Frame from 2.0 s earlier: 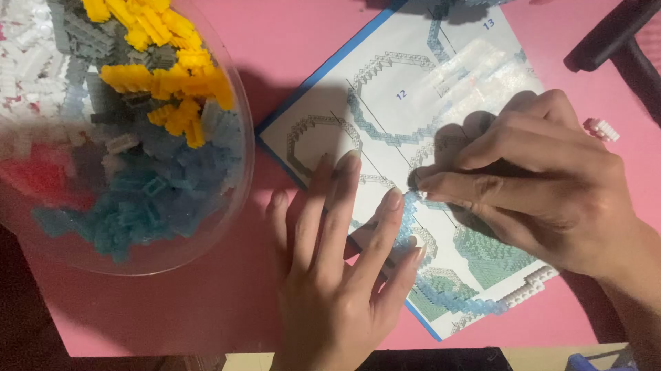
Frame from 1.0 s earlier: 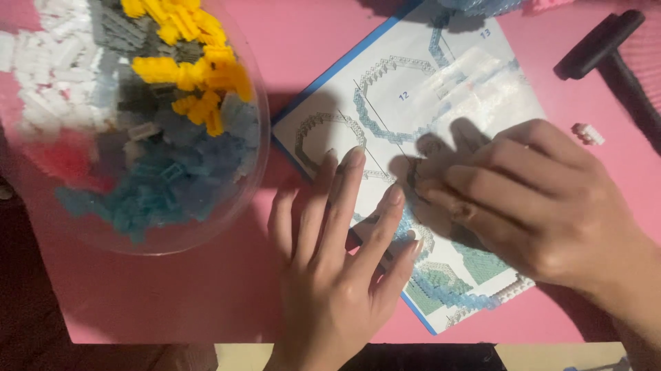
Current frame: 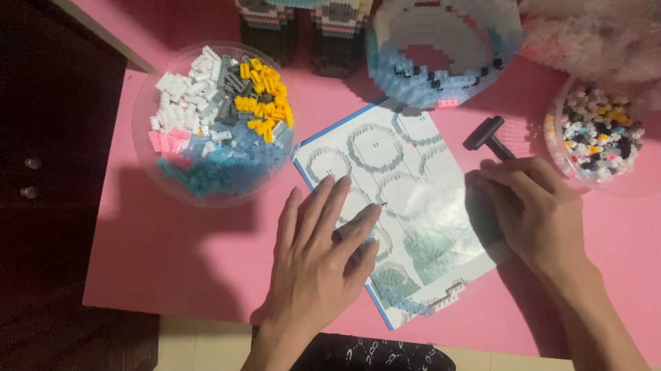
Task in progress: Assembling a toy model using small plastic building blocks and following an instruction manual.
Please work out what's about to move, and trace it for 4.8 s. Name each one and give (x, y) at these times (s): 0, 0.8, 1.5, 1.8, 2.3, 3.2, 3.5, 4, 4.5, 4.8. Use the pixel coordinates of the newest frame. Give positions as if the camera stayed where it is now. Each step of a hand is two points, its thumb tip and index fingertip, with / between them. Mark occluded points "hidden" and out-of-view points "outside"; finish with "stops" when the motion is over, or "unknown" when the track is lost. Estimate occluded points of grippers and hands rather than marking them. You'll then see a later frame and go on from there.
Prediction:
curved blue and white block assembly: (401, 303) (384, 291) (376, 279) (375, 276) (378, 277) (400, 303) (403, 302) (397, 293) (391, 287) (393, 266)
small white building block: (446, 192) (391, 201) (385, 205) (384, 202) (377, 205) (387, 197) (377, 198) (377, 190) (369, 186) hidden
left hand: (374, 246)/(377, 205) (359, 237)/(369, 194) (354, 236)/(365, 192) (355, 233)/(365, 190) (354, 230)/(364, 194) (360, 238)/(381, 195) (373, 238)/(370, 210) (362, 229)/(355, 216) (352, 227)/(351, 178) (357, 231)/(346, 179)
right hand: (488, 184)/(482, 169) (406, 209)/(399, 193) (393, 208)/(390, 196) (391, 203)/(387, 186) (394, 209)/(388, 191) (402, 202)/(401, 190) (393, 206)/(394, 199) (445, 176)/(439, 165) (393, 299)/(393, 266) (425, 265)/(440, 245)

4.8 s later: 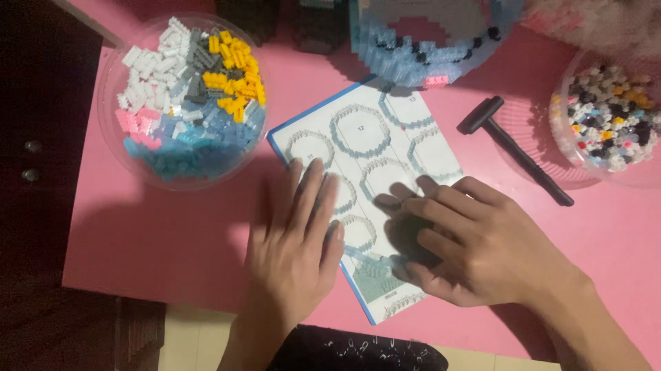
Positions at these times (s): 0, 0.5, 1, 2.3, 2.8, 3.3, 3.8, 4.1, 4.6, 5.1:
curved blue and white block assembly: (377, 263) (387, 277) stops
long white building block: hidden hidden hidden (442, 189) (433, 174) (402, 188) (399, 198) (401, 198) (397, 200) (381, 205)
left hand: (343, 227)/(331, 171) (354, 230)/(329, 178) (356, 237)/(340, 226) (357, 254)/(321, 194) (369, 282)/(366, 209) (339, 246)/(354, 185) (340, 248)/(353, 192) stops
right hand: (411, 264)/(428, 242) (417, 213)/(423, 202) (188, 117)/(182, 109) (441, 206)/(431, 190) (433, 184)/(421, 163) (407, 206)/(397, 190) (421, 214)/(397, 192) (403, 224)/(403, 188) (402, 227)/(406, 190) (386, 232)/(390, 197)

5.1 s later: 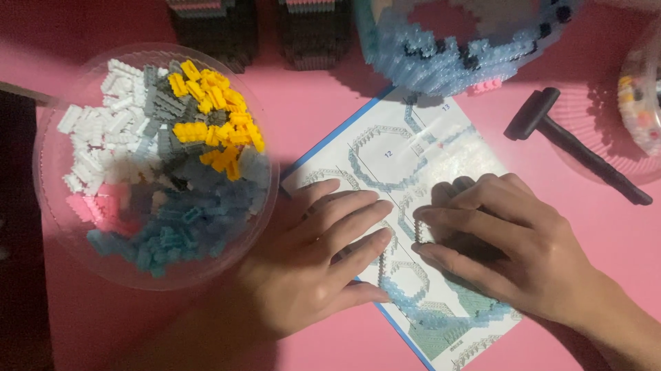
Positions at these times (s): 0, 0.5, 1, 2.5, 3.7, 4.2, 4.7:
curved blue and white block assembly: (439, 319) (439, 319) (435, 312) (436, 319) (436, 317) (450, 321) (469, 335)
long white building block: (419, 232) (419, 239) (402, 235) (396, 239) hidden hidden (401, 249)
left hand: (384, 303)/(388, 239) (379, 297)/(386, 231) (384, 294)/(385, 232) (384, 296)/(387, 231) (390, 287)/(376, 246) (393, 286)/(384, 256) (409, 285)/(400, 275)
right hand: (430, 266)/(429, 223) (428, 263)/(422, 229) (411, 263)/(409, 228) (400, 265)/(397, 229) (403, 276)/(401, 239) (426, 267)/(424, 231) (588, 166)/(587, 200)

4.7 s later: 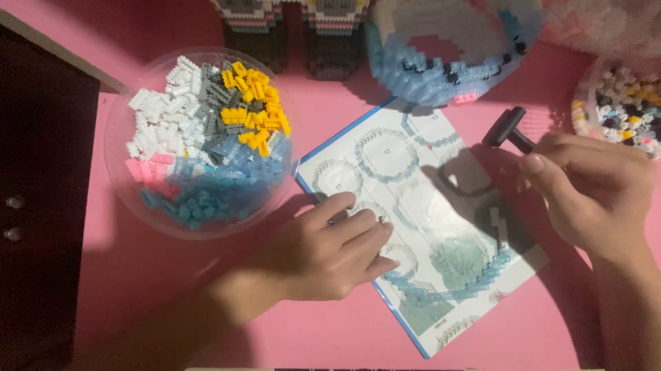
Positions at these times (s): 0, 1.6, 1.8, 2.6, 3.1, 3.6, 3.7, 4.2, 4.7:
curved blue and white block assembly: (439, 296) (431, 282) (427, 283) (432, 283) (423, 288) (423, 293) (422, 292) (423, 284) (471, 282)
long white building block: (383, 220) (378, 202) (374, 203) (392, 206) (389, 213) (381, 212) (380, 211) (381, 208) hidden
left hand: (389, 249)/(382, 240) (387, 250)/(382, 193) (384, 243)/(377, 198) (391, 244)/(396, 175) (379, 225)/(381, 217) (375, 221)/(369, 217) (374, 223)/(370, 218) (375, 231)/(373, 213) (402, 245)/(401, 238)

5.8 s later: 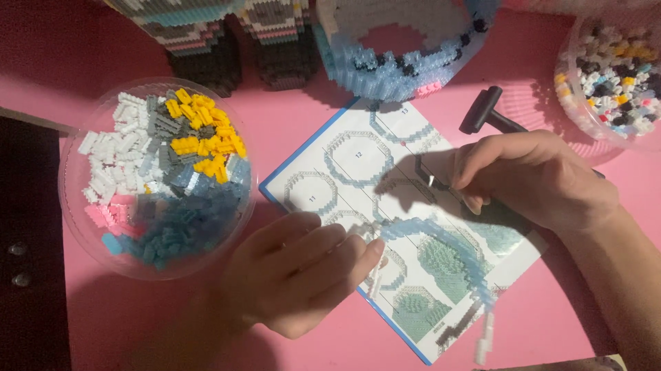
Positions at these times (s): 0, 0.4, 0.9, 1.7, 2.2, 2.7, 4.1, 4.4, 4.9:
curved blue and white block assembly: (444, 235) (448, 242) (429, 263) (425, 280) (430, 288) (430, 288) (430, 288) (430, 288) (422, 300)
left hand: (366, 246)/(377, 243) (366, 263)/(357, 266) (368, 249)/(338, 258) (358, 233)/(372, 192) (366, 244)/(375, 192) (371, 246)/(380, 191) (374, 251)/(383, 203) (378, 254)/(384, 207) (379, 258)/(375, 205)
right hand: (559, 167)/(464, 186) (560, 159)/(472, 179) (477, 188)/(467, 179) (452, 216)/(474, 195) (637, 101)/(651, 87) (618, 104)/(631, 83) (638, 92)/(637, 87) outside (403, 242)/(405, 225)

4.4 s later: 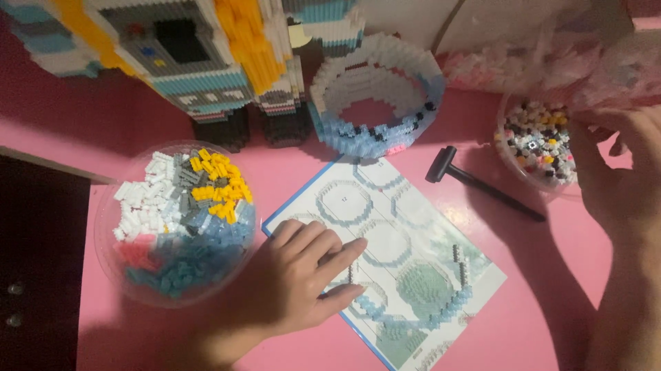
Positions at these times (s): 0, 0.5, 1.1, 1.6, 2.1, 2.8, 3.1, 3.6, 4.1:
curved blue and white block assembly: (408, 325) (401, 329) (401, 331) (401, 338) (401, 339) (400, 338) (406, 338) (412, 339) (426, 329)
tiny white building block: hidden hidden (371, 260) (368, 261) (360, 253) (352, 252) (375, 256) stops
left hand: (359, 284)/(363, 243) (360, 287)/(356, 242) (357, 289)/(347, 241) (362, 293)/(348, 248) (360, 295)/(348, 251) (354, 296)/(345, 251) (353, 293)/(344, 253) (367, 301)/(361, 249) (379, 297)/(371, 276)
right hand: (580, 127)/(586, 116) (381, 273)/(381, 258) (383, 287)/(376, 258) (375, 273)/(370, 262) (370, 264)/(364, 254) (364, 264)/(355, 247) (494, 250)/(475, 215) (496, 245)/(491, 233) (521, 206)/(534, 197)

